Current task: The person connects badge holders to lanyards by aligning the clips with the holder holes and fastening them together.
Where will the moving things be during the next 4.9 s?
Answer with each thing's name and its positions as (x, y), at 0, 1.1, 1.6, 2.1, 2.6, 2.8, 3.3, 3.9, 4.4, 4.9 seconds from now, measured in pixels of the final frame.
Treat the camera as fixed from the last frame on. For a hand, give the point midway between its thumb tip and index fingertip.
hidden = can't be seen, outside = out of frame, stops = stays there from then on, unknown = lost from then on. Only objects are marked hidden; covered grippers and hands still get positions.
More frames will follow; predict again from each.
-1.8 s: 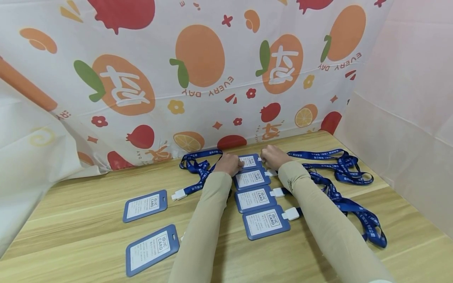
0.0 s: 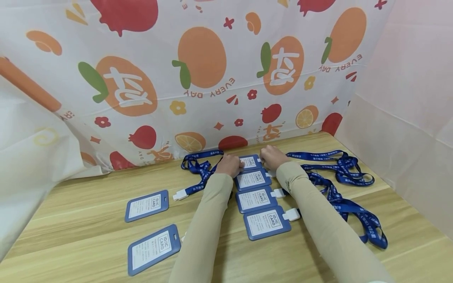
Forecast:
left hand: (231, 166) (233, 171) (234, 170) (235, 168) (233, 164) (226, 166) (179, 190) (145, 214) (143, 218) (147, 222)
right hand: (251, 162) (249, 164) (248, 164) (248, 163) (246, 153) (248, 153) (265, 163) (271, 175) (271, 175) (264, 174)

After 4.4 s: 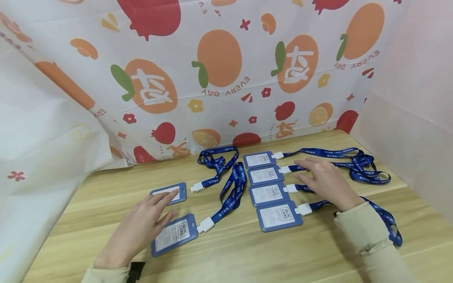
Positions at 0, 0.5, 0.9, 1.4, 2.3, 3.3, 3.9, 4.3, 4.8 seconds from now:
left hand: (165, 205) (169, 210) (170, 222) (174, 231) stops
right hand: (283, 170) (277, 169) (253, 176) (227, 194) (201, 218) (192, 230) stops

